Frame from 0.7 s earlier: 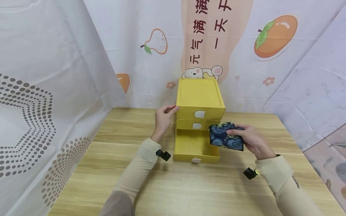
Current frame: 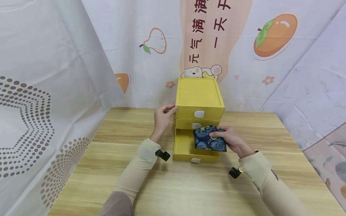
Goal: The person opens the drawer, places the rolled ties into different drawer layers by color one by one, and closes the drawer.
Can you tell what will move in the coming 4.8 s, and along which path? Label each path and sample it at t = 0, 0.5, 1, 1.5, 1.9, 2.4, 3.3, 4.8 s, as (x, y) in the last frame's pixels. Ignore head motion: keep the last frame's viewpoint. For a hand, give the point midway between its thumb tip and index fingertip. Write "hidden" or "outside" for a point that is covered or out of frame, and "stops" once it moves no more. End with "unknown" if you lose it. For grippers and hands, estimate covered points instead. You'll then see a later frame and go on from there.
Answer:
dark blue patterned folded tie: (210, 139) (202, 140) (198, 143) (195, 144) (193, 146) (193, 146) (193, 146) (196, 145)
right hand: (212, 132) (204, 134) (200, 137) (196, 138) (195, 141) (195, 142) (201, 140) (212, 151)

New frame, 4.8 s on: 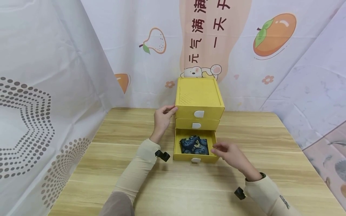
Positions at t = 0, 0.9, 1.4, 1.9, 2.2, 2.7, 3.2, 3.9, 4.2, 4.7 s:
yellow drawer with white handle: (196, 152) (196, 152) (196, 152) (196, 152) (196, 151) (196, 151) (196, 148) (196, 143) (195, 141) (195, 139)
right hand: (212, 150) (198, 169) (195, 168) (193, 164) (192, 163) (193, 162) (192, 159) (192, 151) (192, 148) (192, 144)

